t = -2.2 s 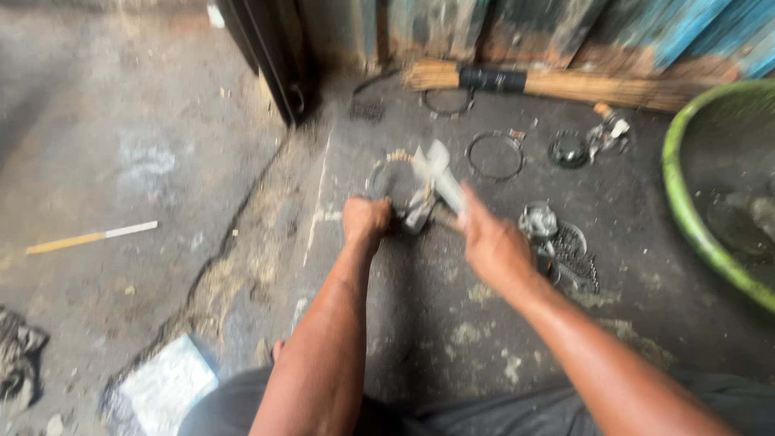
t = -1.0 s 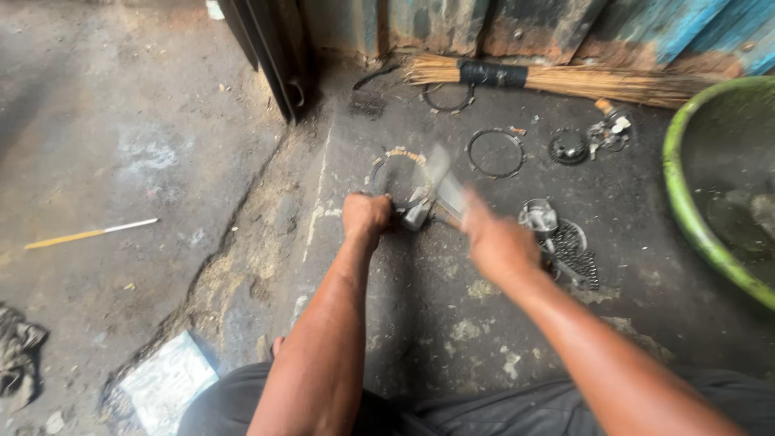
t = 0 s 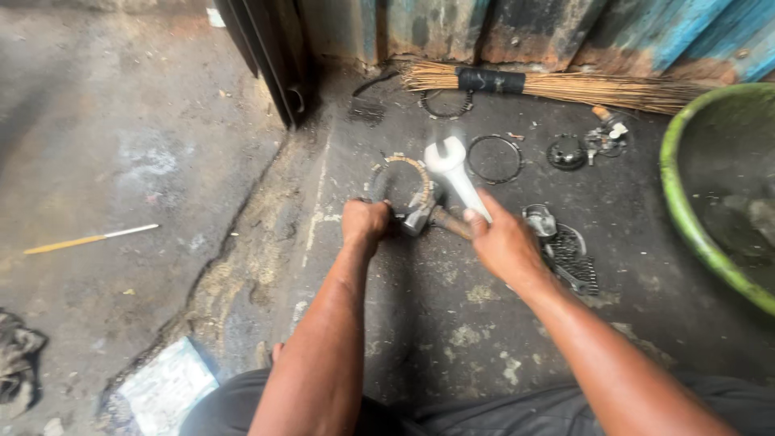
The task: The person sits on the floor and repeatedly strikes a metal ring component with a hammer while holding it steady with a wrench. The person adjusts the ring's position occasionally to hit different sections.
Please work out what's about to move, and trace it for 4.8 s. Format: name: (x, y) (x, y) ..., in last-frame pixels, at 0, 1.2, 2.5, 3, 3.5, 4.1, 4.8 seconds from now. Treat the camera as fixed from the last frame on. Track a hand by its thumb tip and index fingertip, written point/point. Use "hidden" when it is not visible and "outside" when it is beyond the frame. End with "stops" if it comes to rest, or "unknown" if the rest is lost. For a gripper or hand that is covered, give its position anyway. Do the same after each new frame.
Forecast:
large silver open-end wrench: (467, 194) (458, 267) (459, 223) (458, 237) (460, 222) stops
clutch plate ring with tan pads: (401, 187) (385, 139) (400, 189) (402, 185) (407, 186) stops
left hand: (387, 204)/(373, 211) (375, 165)/(369, 167) (402, 210)/(370, 188) (399, 204)/(389, 201) (404, 205)/(392, 203) (406, 208)/(394, 207) (407, 204)/(397, 209)
right hand: (471, 216)/(473, 188) (464, 288)/(470, 278) (469, 257)/(466, 233) (474, 261)/(474, 259) (479, 249)/(477, 223) (467, 248)/(469, 218) (469, 246)/(472, 217)

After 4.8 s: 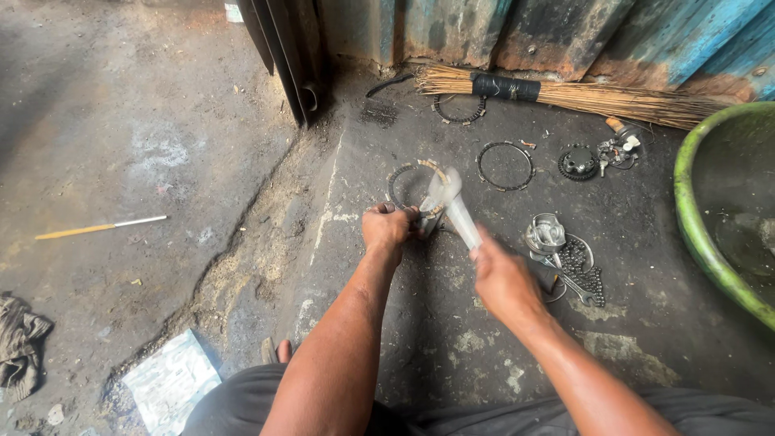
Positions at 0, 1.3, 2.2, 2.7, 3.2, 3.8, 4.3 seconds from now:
large silver open-end wrench: (465, 225) (470, 209) (472, 203) (455, 223) (458, 222) (464, 218) (468, 227)

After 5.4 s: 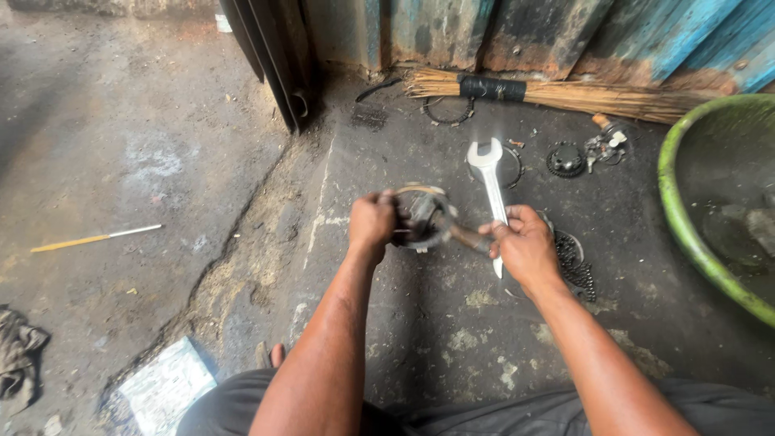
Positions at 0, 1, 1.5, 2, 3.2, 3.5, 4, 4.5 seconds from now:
large silver open-end wrench: (494, 201) (459, 219) (452, 227) (459, 216) (467, 203) (475, 192) (451, 231) (471, 190)
clutch plate ring with tan pads: (420, 217) (437, 235) (444, 222) stops
left hand: (388, 188)/(400, 200) (409, 221)/(406, 221) (415, 217)/(409, 223) (419, 219)/(411, 217) (415, 220)/(409, 223) (416, 220)/(410, 221) (417, 215)/(403, 217) (412, 220)/(405, 223)
right hand: (490, 226)/(494, 215) (473, 250)/(467, 229) (469, 252)/(469, 245) (476, 245)/(476, 231) (476, 243)/(472, 244) (478, 235)/(478, 236) (469, 243)/(470, 242) (477, 237)/(479, 224)

